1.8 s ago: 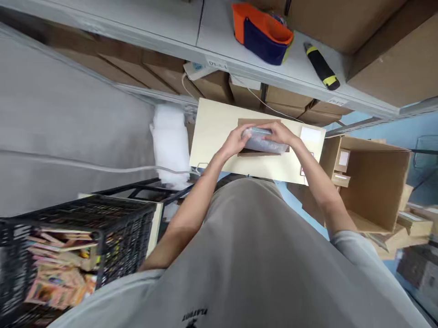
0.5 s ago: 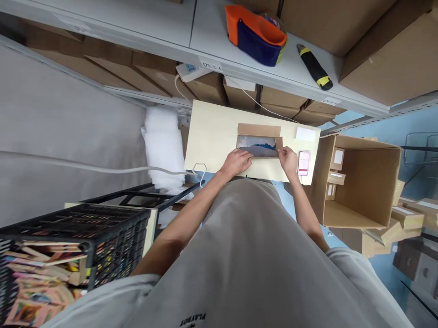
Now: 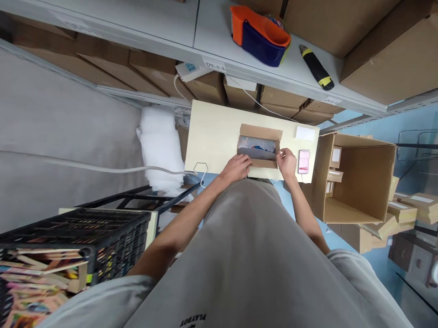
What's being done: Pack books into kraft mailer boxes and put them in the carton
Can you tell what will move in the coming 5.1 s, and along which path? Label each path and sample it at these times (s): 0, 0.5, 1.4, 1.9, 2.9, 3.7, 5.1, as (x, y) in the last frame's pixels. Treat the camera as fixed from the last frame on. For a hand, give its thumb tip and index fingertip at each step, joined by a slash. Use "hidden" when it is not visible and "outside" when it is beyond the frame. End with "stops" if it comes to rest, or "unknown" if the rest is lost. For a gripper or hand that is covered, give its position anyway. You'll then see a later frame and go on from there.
orange and blue tape dispenser: (259, 36) (259, 36) (259, 36) (259, 36) (250, 121) (245, 151) (273, 148)
left hand: (248, 167)/(254, 167) (245, 154)/(249, 147) (238, 145)/(241, 144) (245, 111)/(252, 109) (240, 142)/(237, 137) (211, 164)/(211, 149) (228, 142)/(225, 144)
right hand: (278, 151)/(278, 151) (269, 155)/(274, 148) (275, 150)/(271, 148) (280, 105)/(275, 100) (237, 142)/(237, 128) (247, 166)/(247, 159) (268, 157)/(277, 156)

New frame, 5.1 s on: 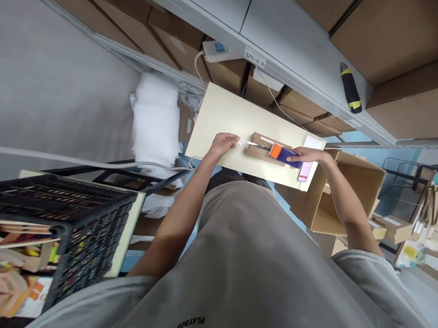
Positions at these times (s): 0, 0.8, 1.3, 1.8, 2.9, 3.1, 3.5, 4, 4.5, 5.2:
kraft mailer box: (264, 149) (264, 149) (270, 152) (272, 151) (264, 151) (264, 151) (264, 151) (264, 149) (262, 148) (252, 135)
orange and blue tape dispenser: (285, 155) (282, 152) (287, 155) (311, 165) (322, 86) (317, 55) (313, 57) stops
left hand: (243, 139)/(239, 140) (264, 151)/(254, 127) (263, 162)/(265, 134) (264, 162)/(264, 134) (307, 134)/(317, 96) (306, 117)/(318, 84) (280, 120)/(281, 102) (257, 147)/(246, 138) (246, 141)/(244, 136) (227, 138)/(231, 130)
right hand: (283, 164)/(288, 164) (279, 159)/(286, 161) (283, 161)/(286, 165) (308, 165)/(317, 166) (320, 105)/(324, 95) (319, 76)/(321, 65) (324, 75)/(331, 52) (274, 152)/(284, 150) (282, 154)/(282, 148) (266, 152)/(267, 150)

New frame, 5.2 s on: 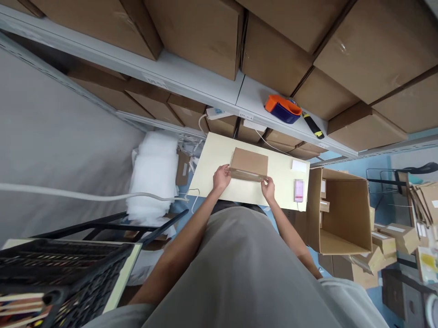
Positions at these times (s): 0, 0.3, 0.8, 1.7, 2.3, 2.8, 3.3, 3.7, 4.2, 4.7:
orange and blue tape dispenser: (283, 109) (283, 109) (281, 107) (277, 185) (283, 193) (295, 197) (287, 194) (280, 195) (278, 184) (278, 182)
left hand: (228, 171)/(230, 165) (224, 174)/(227, 167) (245, 146)/(251, 137) (273, 199)/(272, 196) (286, 206)/(282, 196) (289, 205)/(290, 203) (278, 207)/(277, 206) (252, 201)/(253, 201) (243, 180)/(243, 182) (242, 175)/(239, 174)
right hand: (262, 178)/(262, 176) (257, 181)/(261, 178) (283, 116)/(290, 106) (277, 197)/(268, 187) (282, 204)/(280, 197) (293, 201)/(287, 196) (286, 201)/(284, 198) (282, 203)/(285, 199) (278, 190)/(281, 186) (277, 188)/(280, 183)

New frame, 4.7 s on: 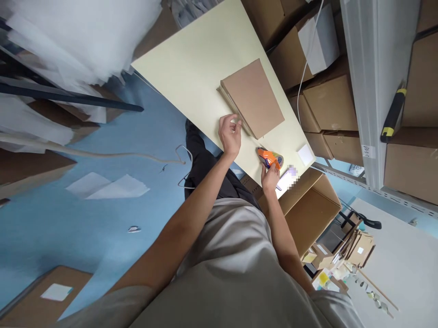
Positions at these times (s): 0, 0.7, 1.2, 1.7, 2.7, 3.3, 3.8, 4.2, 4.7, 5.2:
kraft mailer box: (252, 99) (264, 101) (265, 107) (266, 108) (252, 102) (248, 99) (241, 105) (240, 110) (239, 107) (251, 101)
orange and blue tape dispenser: (270, 159) (245, 158) (260, 147) (274, 136) (268, 159) (249, 142) (264, 158) (262, 149) (272, 141) (364, 74)
left hand: (238, 118)/(235, 112) (255, 120)/(246, 98) (255, 121)/(248, 103) (251, 121)/(247, 100) (253, 105)/(252, 83) (262, 129)/(262, 118) (249, 139)/(252, 136) (243, 146)/(248, 142) (234, 145)/(237, 145) (363, 85)/(353, 95)
right hand: (264, 164)/(271, 162) (241, 165)/(246, 164) unknown

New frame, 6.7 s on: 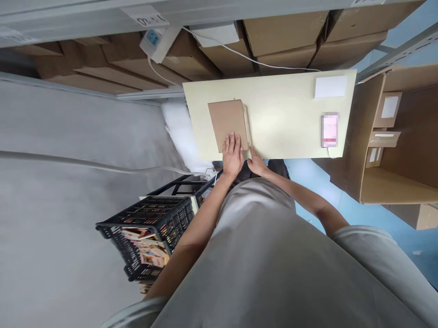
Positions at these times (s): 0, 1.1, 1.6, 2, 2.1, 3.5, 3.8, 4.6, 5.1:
kraft mailer box: (229, 126) (232, 123) (239, 124) (235, 123) (237, 121) (259, 121) stops
left hand: (241, 149)/(239, 135) (242, 148)/(241, 140) (226, 101)/(226, 98) (207, 100)/(223, 115) (212, 108)/(226, 122) (248, 129)/(240, 113) (298, 102)/(299, 94) (309, 100)/(308, 96) (313, 97)/(312, 94)
right hand: (248, 159)/(248, 146) (253, 135)/(255, 132) (268, 129)/(258, 130) (264, 124)/(259, 126) (264, 126)/(263, 128) (295, 131)/(290, 122) (337, 97)/(334, 95) (337, 90)/(334, 96) (342, 87)/(337, 88)

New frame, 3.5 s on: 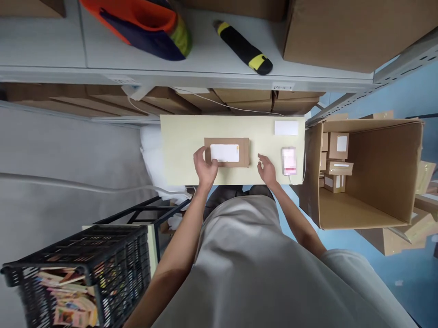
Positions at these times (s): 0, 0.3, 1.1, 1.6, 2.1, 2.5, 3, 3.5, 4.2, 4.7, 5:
white shipping label: (286, 128) (286, 128) (284, 128) (285, 126) (281, 122) (267, 126) (266, 127) (266, 126) (232, 147) (177, 166) (145, 172)
left hand: (215, 159)/(209, 146) (261, 139)/(263, 132) (273, 136)/(273, 133) (276, 134)/(276, 132) (274, 113)/(270, 124) (261, 118)/(254, 127) (259, 121)/(253, 128) (258, 121)/(251, 129) (216, 139)/(217, 152) (163, 170)/(177, 172) (152, 174)/(150, 165)
right hand: (259, 162)/(256, 154) (294, 136)/(293, 134) (295, 130)/(294, 134) (297, 129)/(295, 129) (276, 130)/(274, 129) (277, 120)/(277, 125) (275, 120)/(278, 126) (275, 119)/(278, 125) (274, 129)/(267, 134) (187, 172)/(200, 168) (143, 187)/(173, 188)

